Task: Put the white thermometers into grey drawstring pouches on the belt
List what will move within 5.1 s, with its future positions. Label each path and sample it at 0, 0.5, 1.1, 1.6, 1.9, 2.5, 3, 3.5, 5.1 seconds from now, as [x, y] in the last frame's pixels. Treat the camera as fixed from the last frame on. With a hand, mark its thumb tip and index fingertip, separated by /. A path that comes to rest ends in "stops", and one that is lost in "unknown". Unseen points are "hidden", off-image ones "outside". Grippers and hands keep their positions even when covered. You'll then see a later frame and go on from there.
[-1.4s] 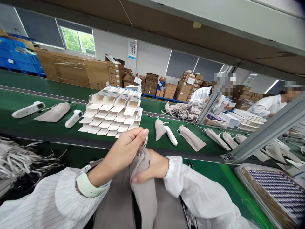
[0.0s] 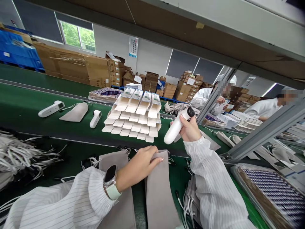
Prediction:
white thermometer: [178, 125] [158, 144] hidden hidden hidden hidden hidden hidden hidden
white thermometer: [95, 119] [95, 119] [95, 119] [95, 119] [95, 119] [95, 119] [135, 127] [155, 130] hidden
grey drawstring pouch: [160, 190] [152, 186] [170, 165] [207, 125] [194, 136] [199, 143] [199, 143] [199, 143] hidden
grey drawstring pouch: hidden hidden [164, 195] [164, 195] [164, 195] [164, 195] [164, 195] [157, 189] [144, 179]
left hand: [163, 157]/[158, 161] [157, 145]/[156, 150] [156, 138]/[154, 156] [163, 166]/[164, 165] [158, 171]/[164, 164] [151, 162]/[155, 162] [151, 161]/[155, 157] [148, 159]/[152, 162] [149, 139]/[149, 143]
right hand: [180, 115]/[186, 109] [160, 132]/[153, 145] [170, 129]/[162, 130] [202, 118]/[217, 116] [193, 135]/[199, 131] [141, 127]/[137, 124] [138, 129]/[139, 121] [156, 129]/[160, 114] unknown

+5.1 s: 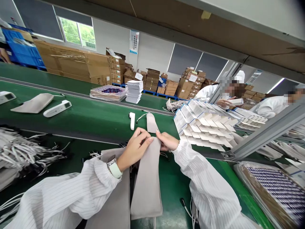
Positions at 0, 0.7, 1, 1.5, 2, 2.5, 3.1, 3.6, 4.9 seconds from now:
white thermometer: [132, 121] [132, 121] [132, 121] [148, 122] [147, 113] [157, 126] [166, 129] hidden hidden
grey drawstring pouch: [147, 178] [172, 134] [177, 133] [186, 137] stops
grey drawstring pouch: hidden [153, 189] [151, 186] [152, 187] [155, 187] [158, 187] [165, 183] [144, 164] [179, 134]
stack of grey drawstring pouches: [114, 194] [114, 194] [114, 194] [114, 194] [114, 194] [114, 194] [114, 194] [114, 194] [149, 192]
left hand: [151, 137]/[151, 141] [151, 153]/[148, 151] [139, 157]/[146, 159] [152, 157]/[151, 159] [157, 157]/[154, 162] [157, 159]/[154, 162] [157, 151]/[154, 156] [145, 133]/[144, 134] [151, 169]/[157, 154]

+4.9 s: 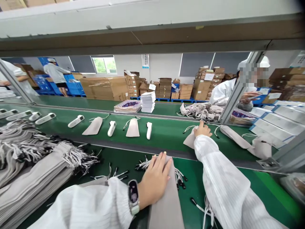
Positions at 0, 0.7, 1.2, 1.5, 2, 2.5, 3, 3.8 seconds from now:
white thermometer: [149, 130] [149, 130] [158, 127] [165, 128] [171, 125] hidden hidden hidden
white thermometer: [112, 128] [112, 128] [112, 128] [112, 128] [112, 128] [112, 128] [112, 128] [149, 133]
grey drawstring pouch: [192, 138] [226, 144] stops
grey drawstring pouch: hidden hidden [164, 193] [170, 189] [169, 180] [159, 162] [174, 131] [235, 145]
grey drawstring pouch: hidden hidden hidden hidden hidden [179, 193] [179, 193] [170, 194]
stack of grey drawstring pouches: [165, 197] [163, 192] [173, 197] stops
left hand: [167, 174]/[171, 159] [164, 163]/[171, 159] [160, 162]/[163, 161] [165, 157]/[166, 159] [168, 141]/[167, 146] [165, 140]/[160, 154] [179, 161]/[182, 153] [162, 157]/[165, 156]
right hand: [195, 128]/[200, 121] [179, 123]/[179, 121] [165, 127]/[166, 123] [172, 121]/[175, 114] [176, 116]/[175, 117] [179, 116]/[179, 123] [181, 120]/[181, 118] [156, 140]/[157, 128]

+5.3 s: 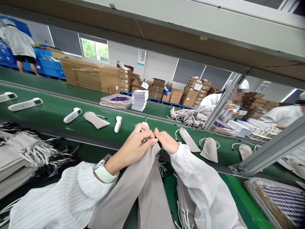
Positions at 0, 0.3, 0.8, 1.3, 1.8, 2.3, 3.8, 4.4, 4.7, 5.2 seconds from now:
white thermometer: [118, 124] [118, 124] [118, 124] [118, 124] [118, 124] [141, 129] hidden hidden hidden hidden
grey drawstring pouch: [128, 188] [139, 172] [153, 171] [172, 133] [223, 154] stops
grey drawstring pouch: [154, 200] [154, 200] [154, 200] [154, 200] [151, 199] [146, 196] [134, 179] [132, 181] [135, 162] [169, 134]
grey drawstring pouch: hidden hidden hidden hidden hidden hidden [149, 200] [149, 200] [149, 200] [155, 191]
left hand: [156, 139]/[153, 144] [153, 134]/[154, 138] [160, 148]/[149, 163] [160, 150]/[158, 155] [147, 166]/[148, 161] [144, 157]/[148, 158] [149, 133]/[148, 135] [148, 139]/[142, 154] [150, 132]/[154, 137] [146, 158]/[149, 156]
right hand: [155, 128]/[152, 145] [162, 122]/[155, 137] [178, 120]/[172, 127] [173, 126]/[172, 120] [169, 134]/[170, 124] [150, 132]/[153, 125] [153, 132]/[151, 136] [167, 131]/[158, 131] [154, 144]/[152, 135] [166, 136]/[169, 128]

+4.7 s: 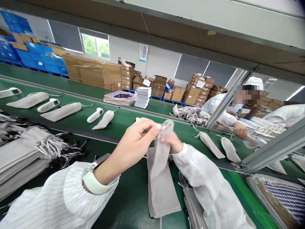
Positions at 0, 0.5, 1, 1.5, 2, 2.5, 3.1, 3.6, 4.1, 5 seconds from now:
white thermometer: [102, 117] [102, 117] [152, 123] [172, 114] hidden hidden hidden hidden hidden hidden
white thermometer: [95, 115] [95, 115] [95, 115] [95, 115] [95, 115] [95, 115] [95, 115] [142, 123] [153, 107] [169, 119]
grey drawstring pouch: [161, 149] [176, 130] [211, 141] stops
grey drawstring pouch: [163, 189] [162, 184] [154, 182] [160, 177] [144, 165] [150, 153] [173, 135] [212, 145] stops
grey drawstring pouch: hidden hidden hidden hidden [163, 180] [163, 180] [163, 180] [152, 183] [154, 176] [155, 171]
left hand: [160, 127]/[163, 132] [151, 154]/[154, 152] [158, 153]/[156, 157] [161, 142]/[155, 147] [154, 128]/[153, 131] [155, 127]/[155, 138] [160, 161]/[163, 147] [146, 158]/[153, 158] [156, 152]/[148, 158] [157, 138]/[155, 144]
right hand: [160, 140]/[158, 131] [170, 133]/[173, 125] [154, 129]/[156, 123] [170, 111]/[176, 104] [160, 119]/[156, 134] [165, 125]/[158, 128] [179, 127]/[183, 125] [139, 135]/[140, 128] [151, 122]/[155, 115] [169, 112]/[165, 113]

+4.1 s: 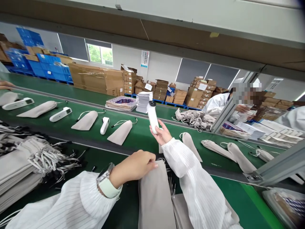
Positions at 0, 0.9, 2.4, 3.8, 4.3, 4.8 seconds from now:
white thermometer: [152, 118] [171, 136] hidden hidden hidden hidden
white thermometer: [104, 125] [104, 125] [104, 125] [161, 131] hidden hidden
grey drawstring pouch: [156, 194] [157, 190] [177, 143] [215, 157] stops
grey drawstring pouch: hidden hidden [160, 207] [151, 206] [130, 202] [135, 177]
left hand: [157, 163]/[149, 171] [159, 149]/[156, 156] [150, 175]/[152, 172] [156, 158]/[149, 164] [153, 140]/[151, 145] [149, 136]/[147, 139]
right hand: [152, 129]/[157, 121] [171, 119]/[167, 119] [177, 135]/[179, 129] [160, 125]/[166, 113] [157, 132]/[151, 144] [166, 131]/[157, 133]

